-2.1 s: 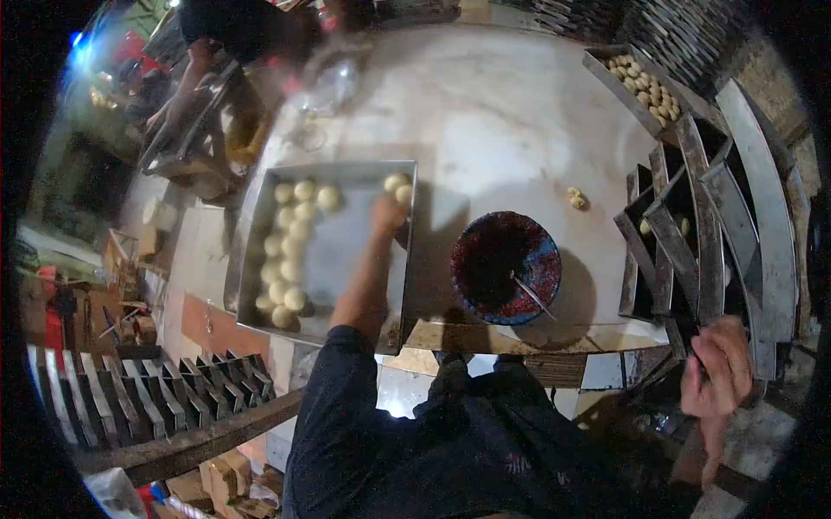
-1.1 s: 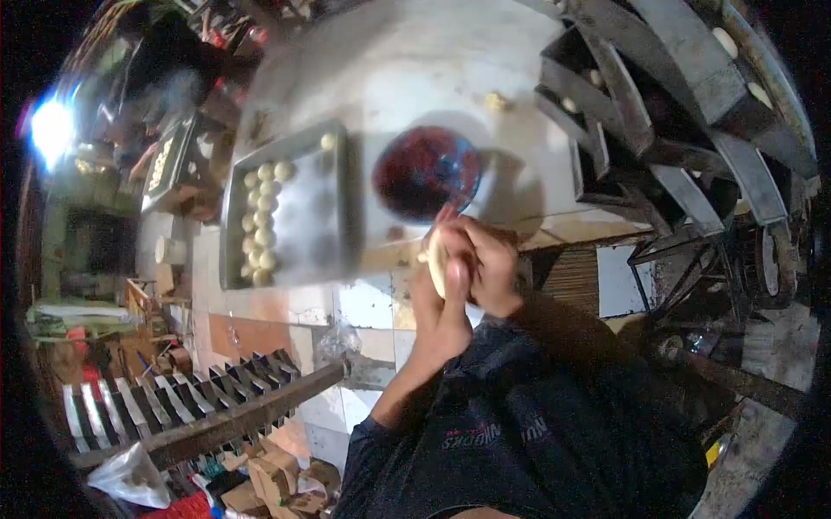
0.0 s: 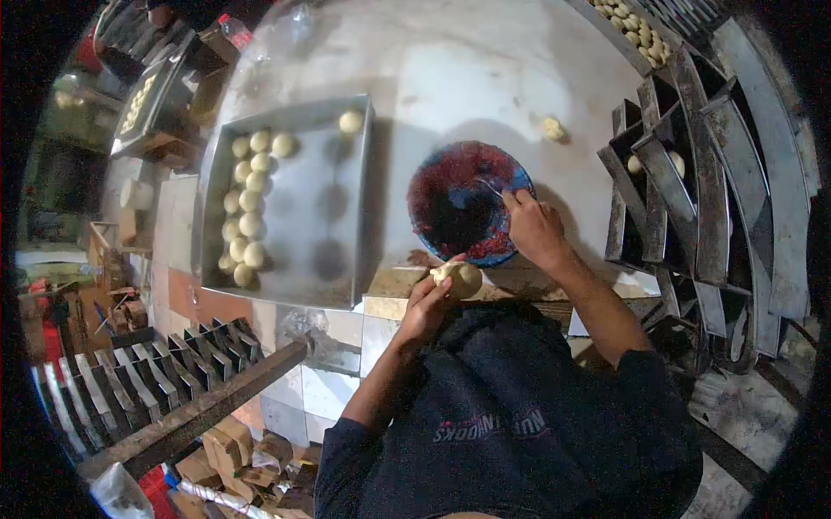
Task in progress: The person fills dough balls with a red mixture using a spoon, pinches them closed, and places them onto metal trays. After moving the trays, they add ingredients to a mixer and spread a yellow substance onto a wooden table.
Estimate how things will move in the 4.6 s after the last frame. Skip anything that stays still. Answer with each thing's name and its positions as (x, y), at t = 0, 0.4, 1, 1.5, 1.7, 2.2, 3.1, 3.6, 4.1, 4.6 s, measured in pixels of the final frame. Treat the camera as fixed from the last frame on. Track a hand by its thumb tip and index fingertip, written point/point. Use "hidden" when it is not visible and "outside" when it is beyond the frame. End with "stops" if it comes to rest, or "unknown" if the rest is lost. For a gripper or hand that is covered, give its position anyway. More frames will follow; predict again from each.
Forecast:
pale dough ball: (458, 278) (428, 243) (422, 237) (347, 414) (344, 479) (443, 493) (747, 371) hidden hidden hidden
metal spoon: (495, 189) (485, 203) (507, 237) stops
left hand: (449, 277)/(459, 256) (422, 248)/(436, 229) (397, 237)/(412, 216) (365, 438)/(321, 380) (349, 489)/(339, 443) (455, 508)/(452, 458) (758, 370)/(757, 361) (762, 403)/(783, 379) unknown
right hand: (518, 215)/(510, 197) (513, 214)/(507, 219) (471, 245)/(468, 224) (372, 427)/(371, 426) (374, 479)/(375, 475) (468, 493)/(477, 497) (758, 407)/(773, 395) unknown

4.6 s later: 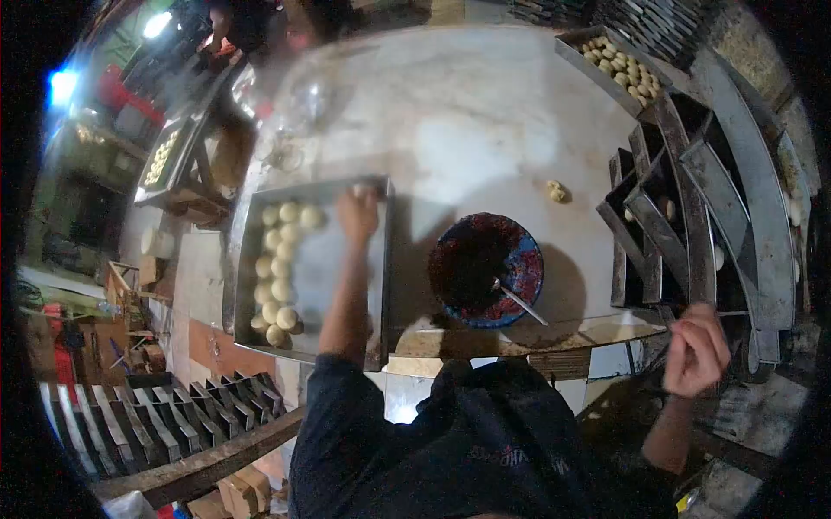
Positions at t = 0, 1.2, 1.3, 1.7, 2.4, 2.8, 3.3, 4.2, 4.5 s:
pale dough ball: (361, 192) (436, 435) (446, 422) (466, 355) (441, 293) (438, 288) (372, 432) (599, 494) (725, 449)
metal spoon: (518, 301) (518, 301) (518, 301) (504, 282) (492, 268) (510, 284) (489, 401) hidden hidden
left hand: (380, 186)/(364, 188) (434, 426)/(451, 408) (427, 413)/(448, 397) (464, 359)/(467, 335) (431, 295)/(440, 278) (420, 288)/(429, 274) (394, 447)/(353, 394) (585, 513)/(582, 484) (722, 460)/(746, 408)
right hand: (678, 328)/(678, 320) (440, 410)/(436, 397) (457, 387)/(457, 379) (516, 287)/(521, 280) (516, 270)/(509, 271) (526, 297)/(518, 278) (399, 432)/(396, 423) (593, 496)/(608, 486) (713, 456)/(732, 445)

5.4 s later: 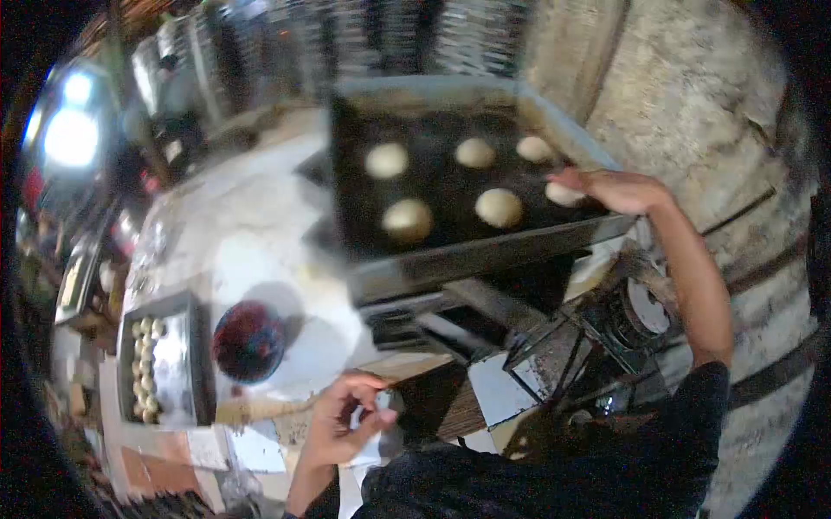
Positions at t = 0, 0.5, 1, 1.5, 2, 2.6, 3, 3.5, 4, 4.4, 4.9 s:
right hand: (571, 178)/(557, 173) (285, 510)/(277, 497) outside unknown

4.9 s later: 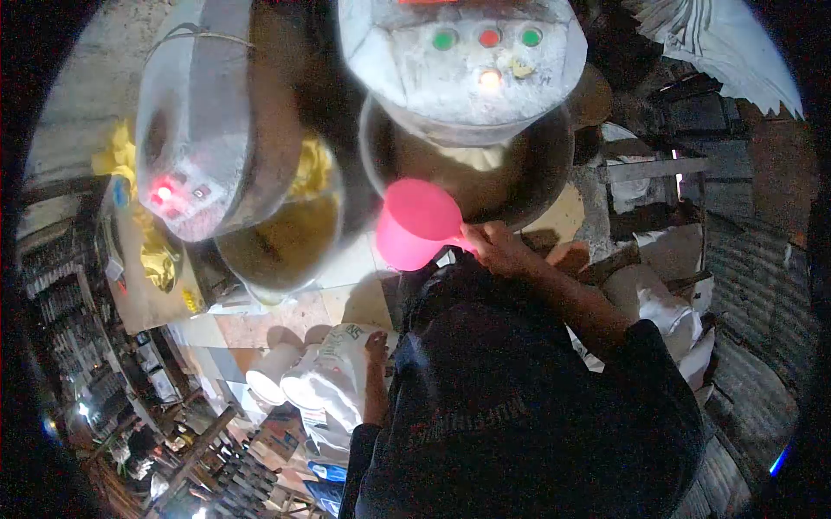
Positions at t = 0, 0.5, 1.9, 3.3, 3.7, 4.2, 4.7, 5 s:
pink plastic scoop: (419, 224) (424, 224) (427, 226) (418, 221) (417, 225) (417, 229) (420, 224) (430, 209)
right hand: (462, 225)/(463, 243) (470, 223)/(473, 243) (476, 219)/(477, 249) (469, 213)/(470, 244) (470, 215)/(470, 248) (470, 216)/(472, 252) (475, 213)/(471, 248) (480, 217)/(466, 229)

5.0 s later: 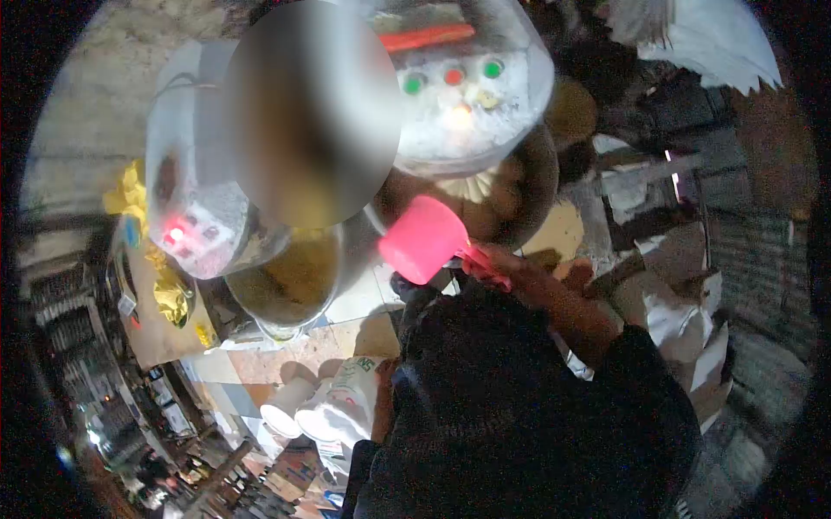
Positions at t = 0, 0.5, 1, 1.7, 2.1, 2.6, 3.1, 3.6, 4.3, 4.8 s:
pink plastic scoop: (425, 240) (214, 212) (146, 170) (144, 179) stops
lump of yellow-brown dough: hidden hidden (156, 258) (156, 258) (155, 256) (167, 247) (113, 280) (237, 302) hidden hidden
left hand: (397, 355)/(397, 355) (398, 377)/(401, 379) (360, 415)/(363, 410) (206, 393)/(206, 388) (140, 302)/(148, 292) (143, 251)/(153, 246) (110, 297)/(110, 283) (215, 328)/(222, 304) (246, 407)/(246, 405) (239, 410)/(242, 409)
right hand: (471, 243)/(459, 256) (255, 234)/(262, 230) (150, 155)/(157, 147) (142, 269)/(139, 264) (139, 254)/(152, 238) (149, 237)/(158, 220) (106, 296)/(102, 278) (229, 297)/(241, 287) (146, 268)/(148, 263) (166, 263)/(168, 261)

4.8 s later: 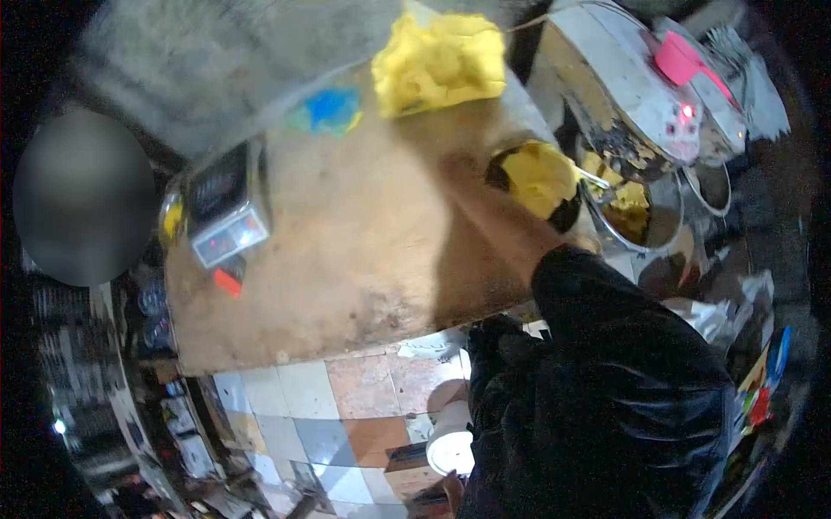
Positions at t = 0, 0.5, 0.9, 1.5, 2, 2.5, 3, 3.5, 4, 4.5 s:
pale dough ball: hidden hidden hidden hidden hidden hidden (176, 497) (136, 471) stops
left hand: (448, 443)/(447, 440) (434, 422)/(434, 419) (393, 443)/(396, 434) (321, 489)/(314, 486) (259, 477)/(264, 477) (208, 485)/(211, 486) (176, 499)/(179, 502) (138, 472)/(136, 479) (132, 476)/(134, 479) (132, 470)/(137, 472)
right hand: (440, 166)/(442, 165) (623, 178)/(627, 158) (614, 212)/(621, 197) (263, 460)/(262, 452) (187, 401)/(188, 398) (159, 468)/(158, 469) (128, 448)/(129, 447) (136, 469)/(138, 469) (131, 477)/(132, 480) (133, 470)/(134, 470)

